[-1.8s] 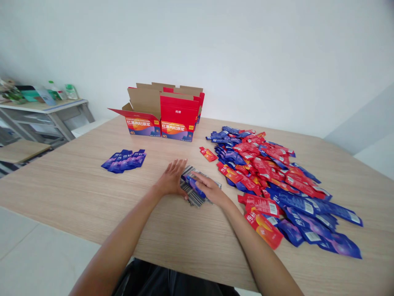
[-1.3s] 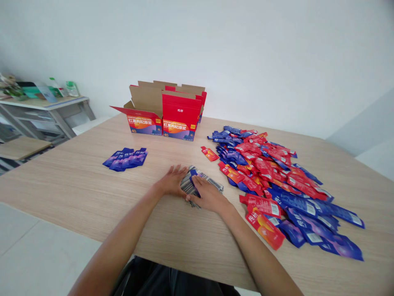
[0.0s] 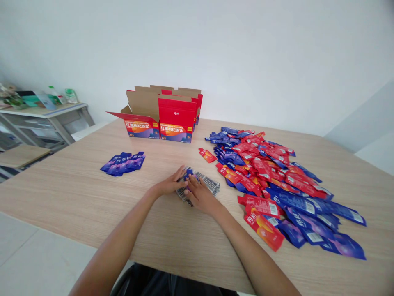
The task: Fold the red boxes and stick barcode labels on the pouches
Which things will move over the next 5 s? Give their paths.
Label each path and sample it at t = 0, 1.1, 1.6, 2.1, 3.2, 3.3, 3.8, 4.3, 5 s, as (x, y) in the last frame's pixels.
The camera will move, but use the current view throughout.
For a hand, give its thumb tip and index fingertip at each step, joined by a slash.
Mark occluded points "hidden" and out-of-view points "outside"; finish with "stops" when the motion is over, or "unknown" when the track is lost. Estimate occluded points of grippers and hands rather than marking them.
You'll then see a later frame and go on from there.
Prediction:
blue pouch: (191, 179) (199, 196) (197, 175) hidden (138, 165) stops
blue pouch: hidden hidden hidden hidden hidden hidden (212, 184) (197, 199) (195, 188)
left hand: (187, 187)/(185, 166) (196, 188)/(198, 187) (189, 169)/(193, 175) unknown
right hand: (184, 192)/(185, 180) (195, 199)/(194, 197) (200, 174)/(196, 169) (255, 171)/(268, 167) (300, 172)/(291, 177) (306, 171)/(299, 176) (220, 174)/(220, 175) (194, 207)/(189, 196) (192, 188)/(188, 183)

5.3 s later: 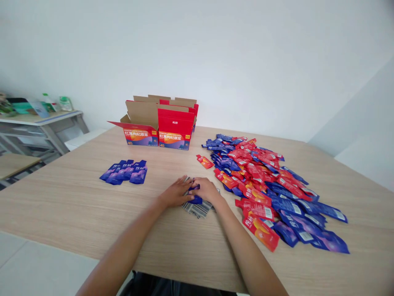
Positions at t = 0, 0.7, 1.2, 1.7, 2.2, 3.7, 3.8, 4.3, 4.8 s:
blue pouch: (195, 195) (198, 208) (194, 191) (191, 194) (192, 182) (199, 201) (201, 201) (197, 196) (203, 191)
stack of barcode labels: (200, 201) (200, 201) (200, 201) (200, 201) (199, 183) (198, 199) stops
left hand: (193, 197)/(196, 181) (187, 190)/(192, 178) (187, 188)/(190, 173) (184, 185)/(187, 169) (183, 187)/(187, 168) (185, 202)/(189, 183) stops
right hand: (191, 191)/(191, 188) (192, 210)/(191, 200) (192, 193)/(190, 182) (183, 208)/(188, 194) (193, 185)/(192, 180) (195, 204)/(193, 197) (193, 201)/(194, 196) (188, 195)/(193, 188) (196, 186)/(197, 183)

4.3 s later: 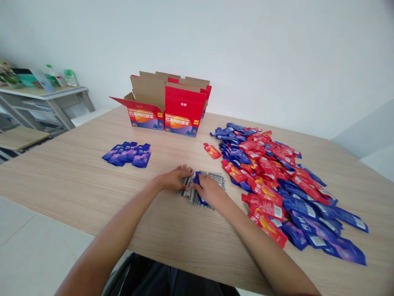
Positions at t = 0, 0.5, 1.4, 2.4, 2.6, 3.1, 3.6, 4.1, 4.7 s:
blue pouch: (201, 187) (207, 182) (205, 180) (210, 198) (215, 187) (195, 166) (152, 156) (143, 151) (134, 153)
left hand: (186, 191)/(194, 174) (186, 193)/(194, 175) (191, 199)/(195, 173) (190, 200)/(195, 175) (188, 200)/(194, 175) (190, 159)/(188, 160) (151, 148)/(147, 140) (152, 154)/(147, 149) (174, 158)/(173, 146)
right hand: (191, 184)/(197, 178) (200, 176)/(201, 173) (197, 184)/(202, 175) (209, 186)/(204, 185) (216, 176)/(211, 175) (213, 157)/(216, 148) (245, 164)/(247, 153) (240, 166)/(244, 161) (241, 162)/(238, 158)

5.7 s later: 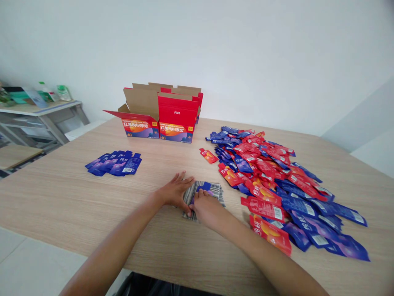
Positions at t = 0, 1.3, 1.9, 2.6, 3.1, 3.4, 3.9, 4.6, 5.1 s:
blue pouch: (201, 193) (197, 194) (198, 189) (188, 195) (194, 191) (203, 204) (209, 208) (197, 196) (198, 185)
left hand: (191, 216)/(196, 181) (187, 207)/(191, 178) (186, 206)/(191, 178) (185, 209)/(190, 174) (185, 209)/(190, 175) (186, 209)/(189, 176) (185, 204)/(191, 180) (186, 196)/(190, 177) (188, 206)/(191, 170)
right hand: (192, 204)/(195, 194) (182, 203)/(196, 189) (196, 197)/(194, 195) (196, 204)/(189, 198) (197, 194)/(193, 184) (207, 208)/(204, 205) (208, 204)/(201, 203) (198, 189)/(200, 180) (200, 186)/(203, 182)

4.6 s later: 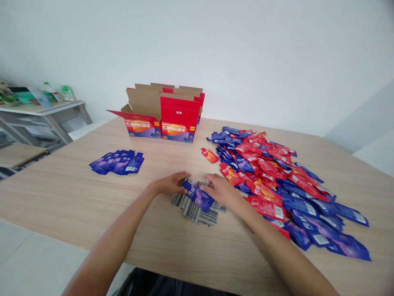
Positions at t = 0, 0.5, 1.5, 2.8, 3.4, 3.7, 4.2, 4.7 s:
blue pouch: (198, 195) (199, 183) (197, 173) (136, 161) (134, 164) stops
blue pouch: hidden hidden hidden hidden (196, 196) (197, 193) (195, 210) (203, 194)
left hand: (188, 195)/(191, 177) (189, 204)/(192, 170) (193, 169)/(195, 178) (149, 163)/(138, 159) (193, 202)/(194, 179) (190, 210)/(194, 178) unknown
right hand: (199, 188)/(201, 179) (201, 185)/(205, 181) (200, 175)/(198, 175) (216, 184)/(210, 179) (191, 203)/(192, 189) (191, 198)/(194, 182) (190, 229)/(190, 199) (198, 199)/(198, 187)

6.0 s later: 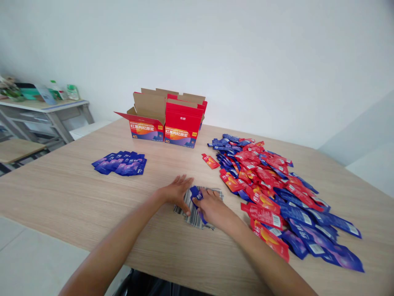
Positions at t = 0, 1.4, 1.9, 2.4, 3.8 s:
blue pouch: (199, 203) (200, 211) (203, 199) (193, 209) (197, 187)
left hand: (189, 216)/(194, 179) (188, 215)/(193, 179) (189, 216)/(193, 182) (187, 216)/(193, 182) (190, 204)/(191, 176)
right hand: (199, 206)/(193, 199) (194, 207)/(197, 200) (200, 193)/(202, 188) (186, 223)/(189, 206) (199, 194)/(200, 180)

